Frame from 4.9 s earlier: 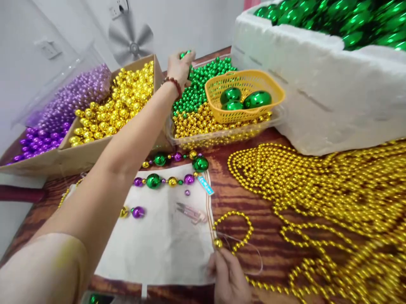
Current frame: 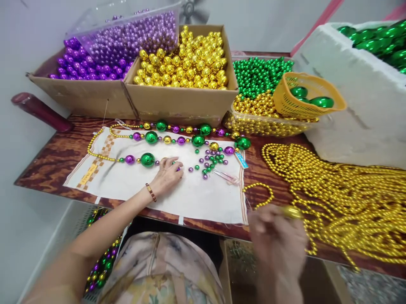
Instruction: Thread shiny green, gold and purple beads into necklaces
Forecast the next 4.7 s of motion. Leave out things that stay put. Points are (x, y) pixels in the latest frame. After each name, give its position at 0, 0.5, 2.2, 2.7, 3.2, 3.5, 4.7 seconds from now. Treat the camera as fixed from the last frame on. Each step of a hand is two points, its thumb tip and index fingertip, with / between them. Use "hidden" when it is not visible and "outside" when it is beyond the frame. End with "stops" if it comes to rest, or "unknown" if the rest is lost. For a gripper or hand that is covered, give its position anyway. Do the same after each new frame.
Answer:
small gold bead: (292, 213) (199, 198) hidden (211, 196) (198, 194) (195, 196) (193, 192)
long threaded needle: hidden (198, 185) hidden (213, 183) (199, 180) (193, 183) (193, 186)
large green oval bead: hidden hidden (318, 77) (204, 154) (185, 160) (179, 153) (191, 162)
left hand: (178, 175)/(180, 178) (176, 179)/(181, 177) (337, 66)/(320, 71) (206, 167)/(208, 142) (187, 168)/(187, 150) (181, 156)/(179, 143) (189, 168)/(188, 150)
right hand: (268, 212)/(271, 217) (199, 202)/(197, 203) unknown

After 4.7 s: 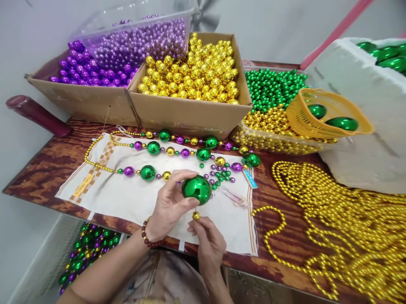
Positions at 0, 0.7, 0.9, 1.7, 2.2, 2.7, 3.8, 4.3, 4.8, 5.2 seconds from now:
small gold bead: (196, 216) (194, 210) (190, 210) (193, 208) (190, 204) hidden hidden hidden hidden hidden
long threaded needle: (196, 209) (191, 200) (188, 199) hidden hidden (197, 169) hidden hidden hidden hidden
large green oval bead: (197, 190) (187, 178) (184, 175) (188, 181) (188, 176) (196, 185) (227, 215) (207, 198) (197, 199) (197, 198)
left hand: (195, 200)/(194, 176) (185, 181)/(185, 165) (182, 174)/(181, 160) (196, 191)/(189, 165) (194, 186)/(188, 161) (204, 197)/(199, 168) (246, 213)/(240, 216) (211, 211)/(211, 195) (201, 202)/(202, 189) (211, 194)/(209, 195)
right hand: (196, 222)/(191, 225) (195, 217)/(191, 217) (192, 217)/(188, 218) (195, 213)/(188, 214) (190, 209)/(185, 212) (195, 201)/(190, 208) (257, 205)/(251, 203) unknown

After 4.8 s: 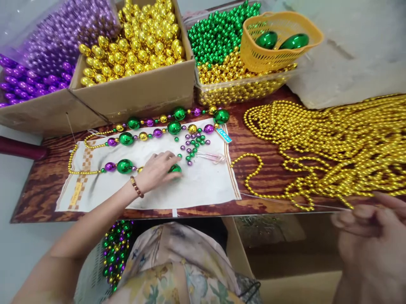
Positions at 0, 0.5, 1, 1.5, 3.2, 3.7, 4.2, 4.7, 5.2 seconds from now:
long threaded needle: hidden hidden hidden hidden (206, 170) (204, 169) (201, 169) (199, 169) (197, 168)
large gold bead: hidden hidden hidden hidden hidden hidden (136, 66) (180, 131) (179, 133)
left hand: (179, 171)/(179, 160) (190, 162)/(190, 164) (186, 166)/(185, 167) (186, 158)/(187, 156) (158, 116)/(160, 113) (125, 76)/(120, 73) (130, 63)/(132, 63) (175, 126)/(178, 127) (175, 126)/(178, 130)
right hand: (355, 196)/(367, 192) (253, 187)/(254, 184) unknown

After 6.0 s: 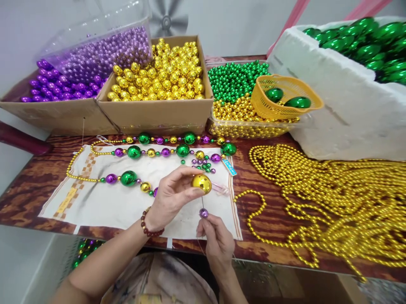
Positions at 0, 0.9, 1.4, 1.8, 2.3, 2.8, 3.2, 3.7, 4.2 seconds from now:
long threaded needle: (203, 202) (222, 186) (214, 184) (212, 186) (198, 191) (198, 190) (202, 187) (212, 182) (210, 183)
small light purple bead: (204, 213) (216, 213) (215, 210) (214, 210) (205, 214) (206, 215) (206, 206) (214, 209) (214, 209)
large gold bead: (202, 184) (219, 202) (215, 199) (213, 197) (200, 201) (200, 201) (204, 194) (213, 197) (212, 197)
small green bead: hidden (186, 162) (186, 163) (186, 163) (187, 164) (187, 167) (202, 184) (212, 188) (210, 188)
left hand: (203, 189)/(204, 174) (207, 198)/(209, 184) (188, 167)/(189, 166) (183, 164)/(184, 162) (187, 163)/(191, 161) (187, 167)/(190, 162) (206, 188)/(207, 176) (180, 170)/(181, 166) (181, 194)/(185, 183)
right hand: (206, 220)/(199, 218) (214, 218)/(211, 218) (215, 216)/(211, 219) (214, 216)/(210, 218) (209, 221)/(206, 228) (209, 221)/(206, 229) (207, 211)/(203, 215) (215, 213)/(212, 218) (216, 213)/(212, 217)

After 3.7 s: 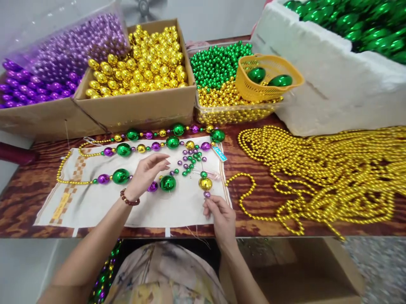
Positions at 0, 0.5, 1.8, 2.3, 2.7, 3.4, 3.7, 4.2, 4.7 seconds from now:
long threaded needle: (203, 170) (202, 170) hidden hidden hidden (189, 173) (185, 174) (181, 176) (186, 175)
small light purple bead: (207, 194) (207, 195) hidden hidden hidden (198, 197) (195, 199) (190, 199) (190, 197)
large gold bead: (206, 183) (205, 184) hidden hidden hidden (194, 187) (191, 188) stops
small green bead: (204, 175) (202, 175) hidden hidden hidden (191, 177) (187, 180) (183, 180) (187, 179)
large purple bead: hidden hidden hidden hidden (80, 92) (170, 154) (168, 155) (167, 152) (176, 163)
left hand: (169, 161)/(170, 158) (175, 185)/(177, 174) (48, 83)/(51, 82) (62, 81)/(60, 77) (72, 88)/(82, 90) (175, 160)/(172, 146) (170, 159)/(168, 146) (163, 150)/(165, 145) (177, 166)/(174, 154)

